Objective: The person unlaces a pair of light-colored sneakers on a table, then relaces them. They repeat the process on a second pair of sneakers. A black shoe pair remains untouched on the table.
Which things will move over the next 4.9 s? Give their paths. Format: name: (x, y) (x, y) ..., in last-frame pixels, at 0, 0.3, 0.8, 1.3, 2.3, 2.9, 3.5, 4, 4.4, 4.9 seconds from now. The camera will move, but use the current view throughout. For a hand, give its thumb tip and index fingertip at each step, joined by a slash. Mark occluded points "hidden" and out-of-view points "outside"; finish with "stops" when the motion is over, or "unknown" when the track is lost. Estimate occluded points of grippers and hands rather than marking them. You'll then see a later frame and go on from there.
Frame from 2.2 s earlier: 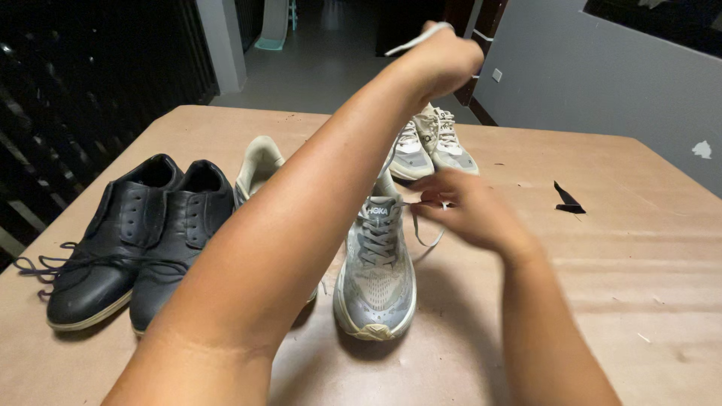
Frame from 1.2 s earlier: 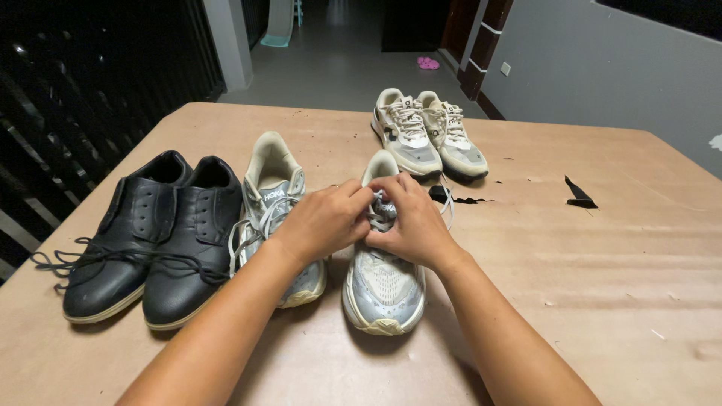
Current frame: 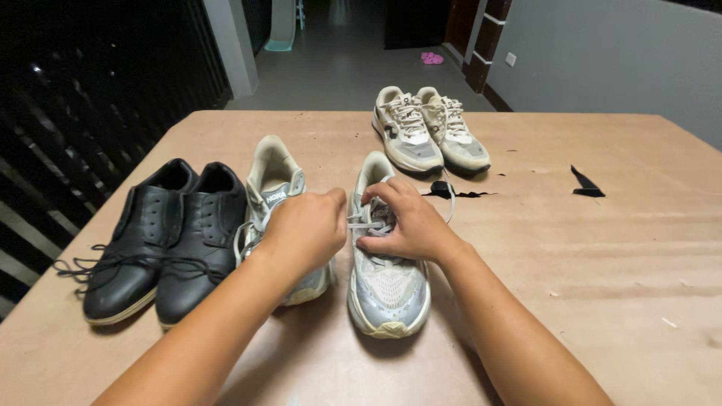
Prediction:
grey and white Hoka sneaker: (388, 262) (383, 262) (380, 258) (379, 260) (369, 265) (366, 261) (365, 257) (370, 260) (371, 261) (372, 255)
light grey shoelace: (372, 227) (373, 228) (358, 219) (367, 225) (363, 235) (355, 230) (354, 230) (373, 240) (383, 244) (383, 233)
left hand: (354, 212)/(344, 205) (355, 219)/(348, 214) (245, 225)/(235, 223) (338, 216)/(336, 211) (346, 207)/(339, 210) (339, 205)/(342, 214) (237, 168)/(231, 157) (374, 214)/(373, 204) (377, 221)/(375, 217) (379, 216)/(369, 213)
right hand: (364, 245)/(366, 201) (384, 208)/(375, 172) (385, 201)/(383, 178) (381, 207)/(383, 169) (351, 203)/(367, 205) (347, 205)/(353, 211) (374, 195)/(364, 194) (394, 218)/(389, 206) (388, 207)/(375, 188) (381, 201)/(380, 198)

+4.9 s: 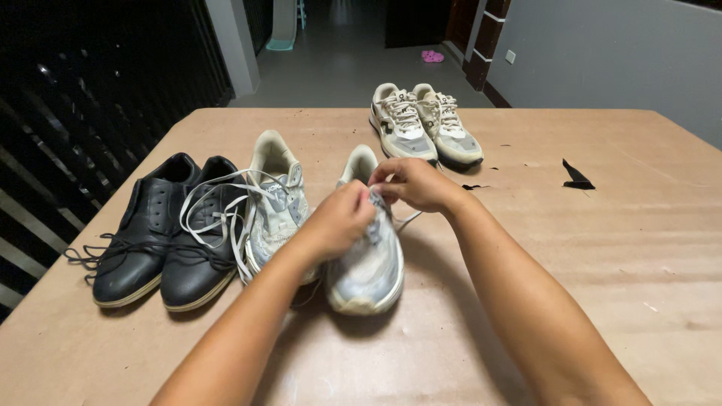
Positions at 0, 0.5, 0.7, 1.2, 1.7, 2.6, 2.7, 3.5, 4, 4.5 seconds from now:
light grey shoelace: (376, 221) (384, 221) (382, 225) (379, 223) (378, 208) (393, 202) (393, 202) (361, 217) (373, 240) (361, 211)
left hand: (372, 205)/(363, 202) (373, 198)/(369, 196) (381, 204)/(381, 199) (379, 209)/(371, 209) (373, 201)/(359, 203) (385, 214)/(374, 209) (386, 206)/(372, 205) (332, 188)/(328, 173) (394, 204)/(387, 204) (344, 129)/(335, 122)
right hand: (375, 191)/(374, 188) (379, 188)/(378, 188) (381, 185)/(378, 183) (382, 188)/(380, 185) (384, 190)/(380, 185) (384, 191)/(380, 186) (384, 190)/(382, 185) (382, 191)/(382, 189) (391, 192)/(385, 183) (389, 188)/(381, 177)

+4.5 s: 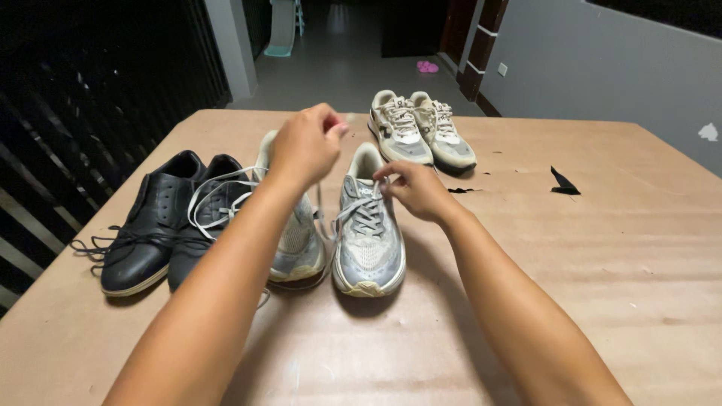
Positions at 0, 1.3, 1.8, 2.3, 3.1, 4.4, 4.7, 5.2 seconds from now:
grey and white Hoka sneaker: (368, 231) (363, 233) (365, 235) (363, 237) (360, 246) (378, 238) (366, 232) (362, 235)
light grey shoelace: (355, 210) (370, 215) (363, 221) (365, 222) (362, 225) (381, 208) (376, 200) (368, 217)
left hand: (340, 132)/(332, 125) (350, 204)/(351, 192) (350, 201)/(355, 188) (350, 207)/(343, 198) (345, 193)/(350, 181) (356, 183)/(352, 193) (352, 182)/(345, 199) (368, 183)/(351, 196)
right hand: (382, 189)/(375, 178) (412, 186)/(415, 178) (362, 220)/(367, 197) (388, 221)/(379, 200) (388, 222)/(377, 213) (422, 184)/(421, 193) (531, 116)/(526, 160) (399, 203)/(409, 158)

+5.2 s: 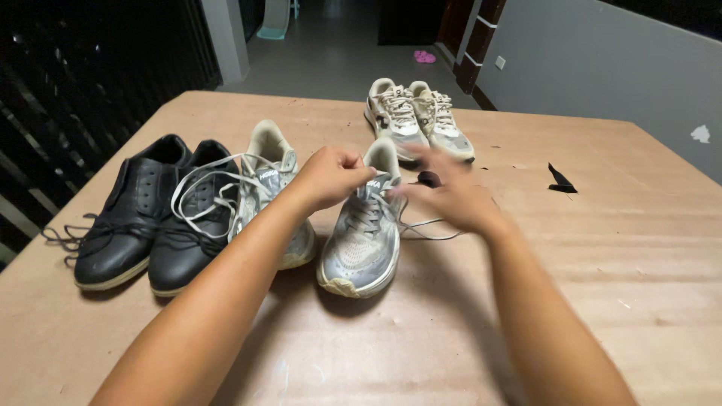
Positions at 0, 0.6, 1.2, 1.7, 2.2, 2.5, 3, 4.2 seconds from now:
grey and white Hoka sneaker: (363, 230) (372, 238) (361, 237) (365, 241) (363, 241) (369, 243) (367, 244) (375, 255)
light grey shoelace: (370, 212) (355, 199) (343, 195) (355, 206) (355, 215) (359, 200) (357, 206) (370, 215)
left hand: (371, 177)/(353, 190) (309, 143)/(307, 161) (265, 126)/(274, 156) (276, 155)/(253, 124) (352, 185)/(346, 191) (368, 159)/(368, 138) (353, 209)/(371, 177) (374, 240)/(363, 203)
right hand: (403, 199)/(415, 152) (389, 167)/(376, 174) (375, 182)/(375, 193) (374, 180)/(373, 172) (356, 218)/(367, 213) (368, 228)/(376, 217) (357, 220)/(367, 209) (392, 178)/(374, 187)

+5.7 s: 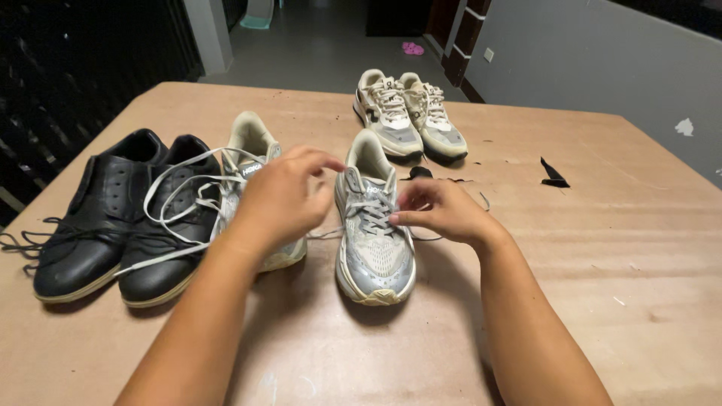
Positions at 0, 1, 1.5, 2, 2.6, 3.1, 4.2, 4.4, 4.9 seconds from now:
grey and white Hoka sneaker: (375, 231) (372, 229) (356, 235) (360, 237) (360, 238) (352, 227) (357, 220) (353, 224) (350, 223)
light grey shoelace: (372, 213) (384, 219) (372, 212) (383, 205) (388, 229) (377, 184) (337, 189) (347, 208) (347, 208)
left hand: (322, 193)/(337, 174) (372, 199)/(373, 196) (368, 207)/(365, 206) (396, 204)/(401, 207) (412, 206)/(418, 226) (400, 225)/(392, 244) (261, 125)/(262, 126) (274, 175)/(255, 135) (328, 181)/(322, 179)
right hand: (395, 226)/(399, 211) (387, 200)/(368, 170) (379, 196)/(382, 181) (382, 200)/(380, 180) (384, 196)/(382, 178) (374, 183)/(384, 175) (375, 171)/(378, 161) (377, 192)/(365, 180) (364, 204)/(365, 196)

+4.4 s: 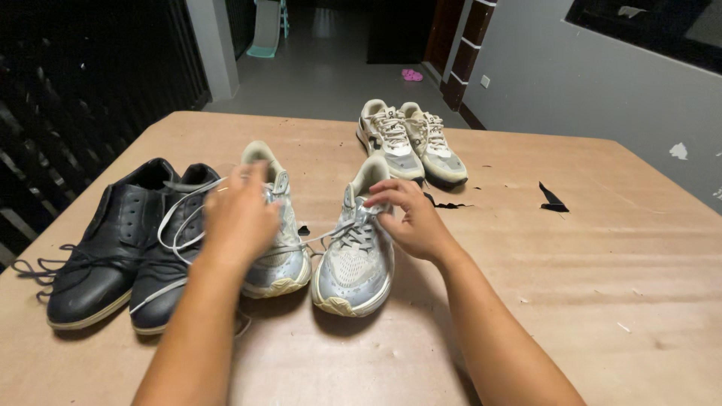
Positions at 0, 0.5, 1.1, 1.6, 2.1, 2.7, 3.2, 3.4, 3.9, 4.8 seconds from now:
light grey shoelace: (350, 232) (350, 232) (355, 229) (372, 225) (387, 220) (382, 216) (403, 230) (365, 232) (365, 232) (361, 227)
left hand: (280, 202)/(263, 164) (332, 207)/(325, 205) (369, 238)/(357, 209) (369, 237)/(366, 220) (379, 235)/(363, 215) (377, 237)/(357, 214) (359, 233)/(360, 216) (342, 232)/(350, 222) (351, 228)/(352, 208) (334, 214)/(344, 196)
right hand: (379, 217)/(367, 206) (366, 229)/(367, 222) (365, 220)/(365, 215) (374, 241)/(407, 241) (457, 207)/(472, 224) (483, 195)/(497, 188) (533, 159)/(556, 169) (470, 167)/(485, 155) (345, 254)/(356, 206) (348, 259)/(366, 206)

